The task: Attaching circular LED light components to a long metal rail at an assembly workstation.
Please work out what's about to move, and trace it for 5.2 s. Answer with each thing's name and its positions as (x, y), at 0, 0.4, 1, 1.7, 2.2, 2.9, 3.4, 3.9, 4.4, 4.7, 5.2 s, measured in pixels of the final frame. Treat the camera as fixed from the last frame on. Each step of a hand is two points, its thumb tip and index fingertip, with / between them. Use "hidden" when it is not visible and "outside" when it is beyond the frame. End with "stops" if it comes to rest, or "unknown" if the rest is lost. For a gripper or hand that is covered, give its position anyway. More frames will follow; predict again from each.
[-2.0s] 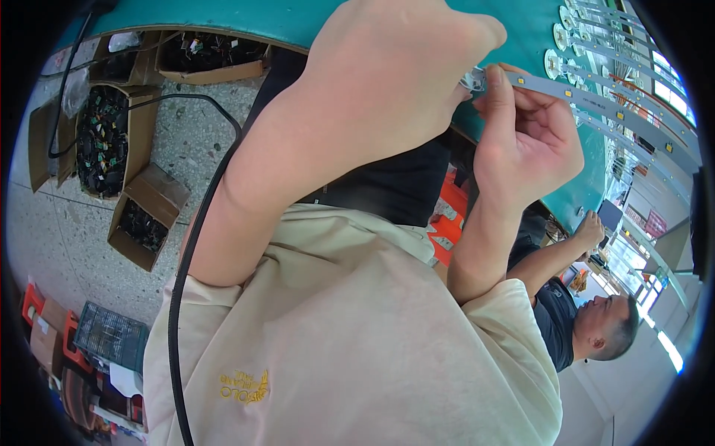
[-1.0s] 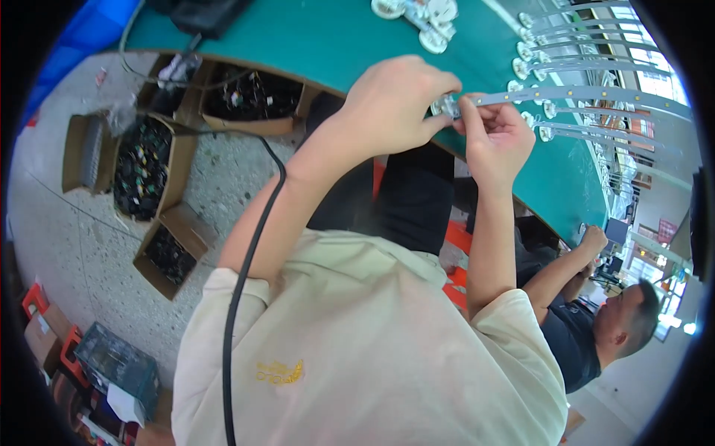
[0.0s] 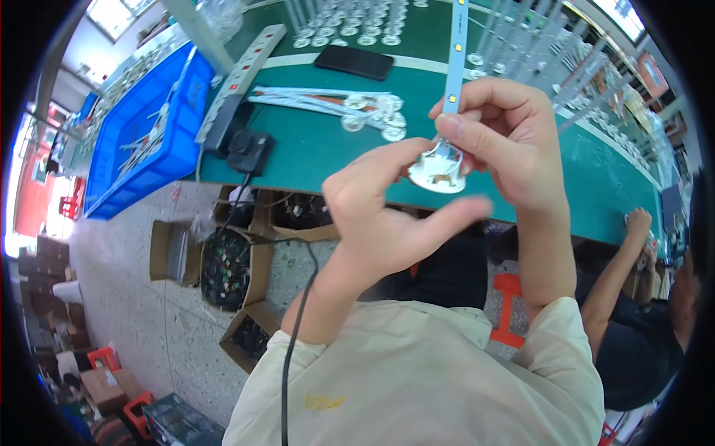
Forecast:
LED strip with round white base: (457, 56) (672, 163) (567, 77) (549, 67) (549, 67) hidden hidden hidden hidden hidden hidden
LED strip with round white base: (318, 93) (318, 93) (318, 93) (318, 93) (318, 93) (307, 96) (325, 46) (450, 47) (486, 112) (489, 121) (479, 115)
left hand: (481, 209)/(431, 138) (386, 158)/(391, 160) (398, 173)/(394, 170) (393, 159)/(390, 163) (362, 148)/(365, 151) (371, 139)/(371, 146) (375, 137)/(371, 141) (419, 158)/(405, 135) (422, 183)/(425, 150) (422, 183)/(413, 164) (421, 181)/(411, 170)
right hand: (445, 120)/(439, 108) (633, 158)/(634, 150) (533, 104)/(534, 103) (552, 141)/(554, 135) (457, 169)/(457, 161) (351, 98)/(355, 94) (371, 78)/(376, 72) (419, 119)/(425, 111) (434, 156)/(442, 151) stops

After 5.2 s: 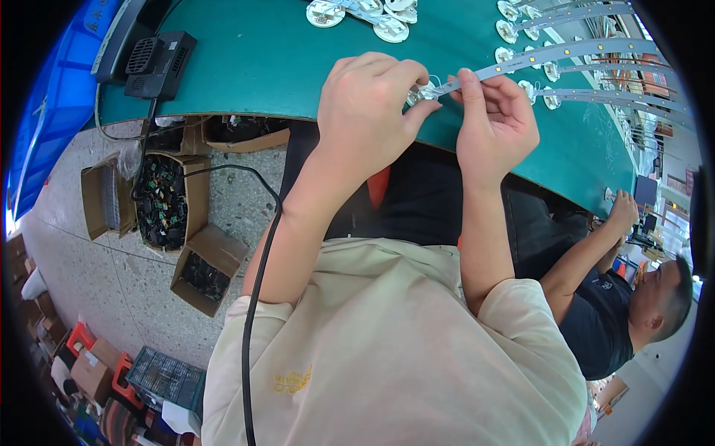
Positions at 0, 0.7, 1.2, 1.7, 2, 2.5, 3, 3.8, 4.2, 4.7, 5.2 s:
LED strip with round white base: (547, 54) (553, 84) (553, 94) (553, 104) (547, 97) (542, 81) (533, 61) (552, 60) (598, 76) (629, 67) (603, 89)
left hand: (427, 104)/(419, 87) (426, 104)/(419, 97) (426, 100)/(420, 83) (423, 104)/(419, 82) (424, 104)/(421, 81) (425, 103)/(425, 82) (419, 97)/(419, 78) (422, 96)/(421, 67) (445, 121)/(441, 72) (515, 169)/(509, 90) (553, 204)/(545, 127)
right hand: (462, 73)/(475, 71) (453, 87)/(470, 84) (450, 84)/(462, 83) (449, 87)/(461, 84) (447, 85)/(459, 83) (446, 82)/(458, 85) (441, 77)/(453, 78) (438, 76)/(449, 77) (473, 81)/(481, 80) (566, 101)/(576, 84) (564, 112)/(571, 85)

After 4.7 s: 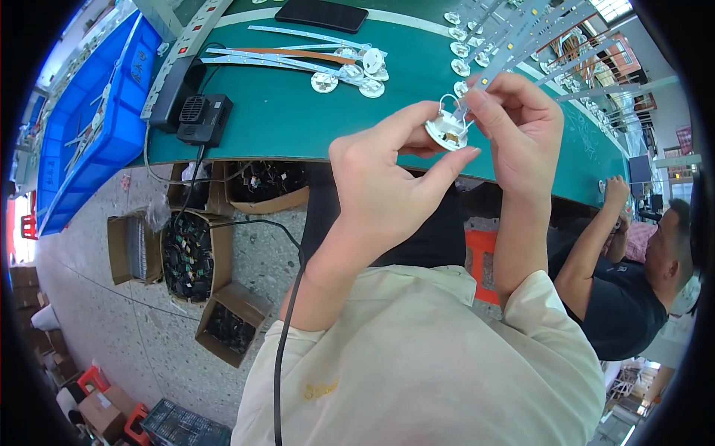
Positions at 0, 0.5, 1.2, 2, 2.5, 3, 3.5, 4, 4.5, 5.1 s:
LED strip with round white base: (508, 47) (496, 74) (560, 119) (492, 114) (479, 105) (473, 101) (457, 93) (437, 70) (490, 80) (481, 90)
left hand: (461, 153)/(439, 103) (487, 161)/(468, 117) (455, 149)/(441, 104) (404, 132)/(407, 113) (405, 132)/(402, 128) (400, 133)/(396, 132) (404, 129)/(401, 129) (401, 129)/(399, 129) (404, 140)/(403, 134) (404, 134)/(400, 134)
right hand: (470, 93)/(475, 80) (479, 102)/(478, 83) (492, 119)/(507, 108) (425, 129)/(422, 122) (423, 132)/(424, 124) (423, 128)/(422, 117) (420, 129)/(420, 121) (419, 128)/(416, 119) (430, 128)/(428, 120) (433, 126)/(433, 113)

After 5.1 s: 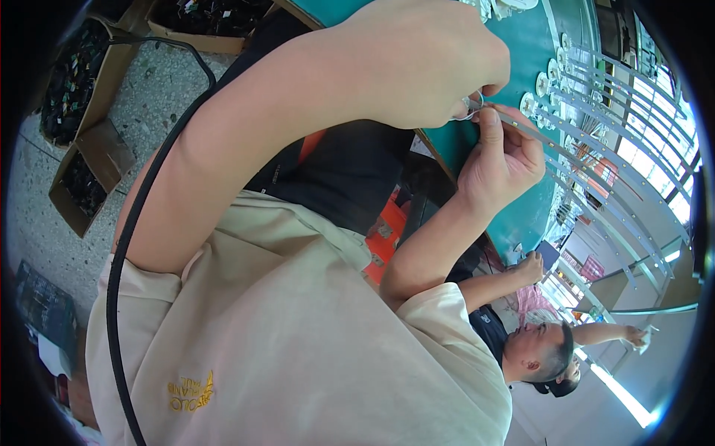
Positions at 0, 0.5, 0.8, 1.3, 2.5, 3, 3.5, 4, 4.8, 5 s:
LED strip with round white base: (587, 169) (588, 172) (589, 176) (601, 185) (678, 286) (668, 310) (657, 326) (654, 334) (636, 346) (602, 331)
left hand: (467, 97)/(458, 88) (468, 97)/(461, 91) (469, 98)/(460, 90) (461, 93)/(453, 83) (577, 268)/(606, 204) (579, 299)/(609, 230) (561, 337)/(610, 266) (556, 337)/(602, 269) (538, 315)/(604, 223) (501, 103)/(509, 69)
right hand: (483, 111)/(499, 101) (482, 110)/(497, 101) (480, 109)/(493, 102) (471, 103)/(484, 96) (603, 226)/(634, 208) (612, 273)/(637, 249) (624, 281)/(633, 271) (619, 286)/(619, 286) (603, 295)/(608, 296) (584, 269)/(587, 268)

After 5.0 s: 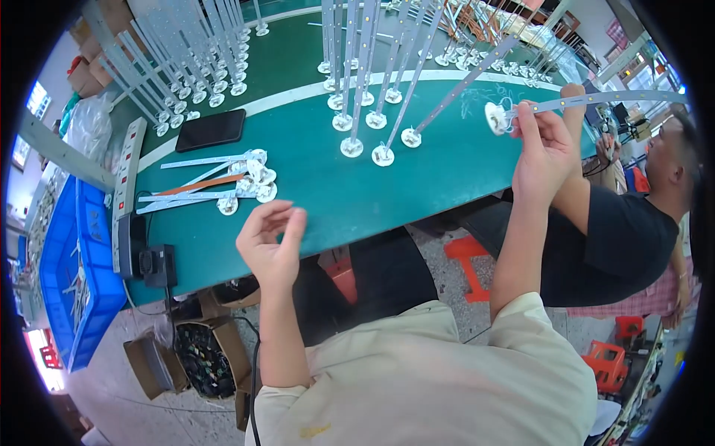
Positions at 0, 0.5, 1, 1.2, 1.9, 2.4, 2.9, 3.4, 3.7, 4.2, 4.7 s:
LED strip with round white base: (587, 100) (482, 53) (444, 61) (435, 61) (425, 74) (425, 74) hidden hidden hidden hidden hidden
LED strip with round white base: (464, 86) (464, 86) (464, 86) (464, 86) (464, 86) (464, 86) (462, 94) (429, 115) (455, 125) (433, 151) (443, 151)
left hand: (303, 214)/(287, 201) (284, 214)/(280, 218) (282, 215)/(277, 220) (281, 215)/(277, 219) (276, 219)/(274, 222) (283, 210)/(278, 215) (285, 223)/(279, 222) (295, 224)/(287, 222) (387, 229)/(389, 208) (408, 207)/(407, 191) (399, 208)/(396, 187)
right hand: (517, 110)/(519, 103) (438, 96)/(442, 94) (408, 110)/(413, 105) (408, 110)/(413, 103) (415, 181)/(417, 179) (411, 173)/(415, 164) (416, 138)/(430, 117) (413, 142)/(427, 121) (415, 163)/(433, 140) (420, 179)/(427, 154) (449, 163)/(443, 149)

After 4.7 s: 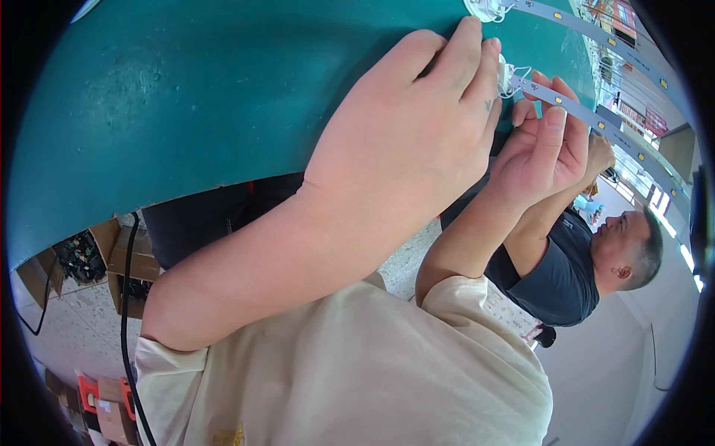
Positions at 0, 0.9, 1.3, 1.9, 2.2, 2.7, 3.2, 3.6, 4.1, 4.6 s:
LED strip with round white base: (603, 126) (633, 52) (636, 38) (636, 54) stops
right hand: (551, 105)/(552, 75) (506, 6)/(523, 5) outside (523, 51)/(539, 50) outside unknown

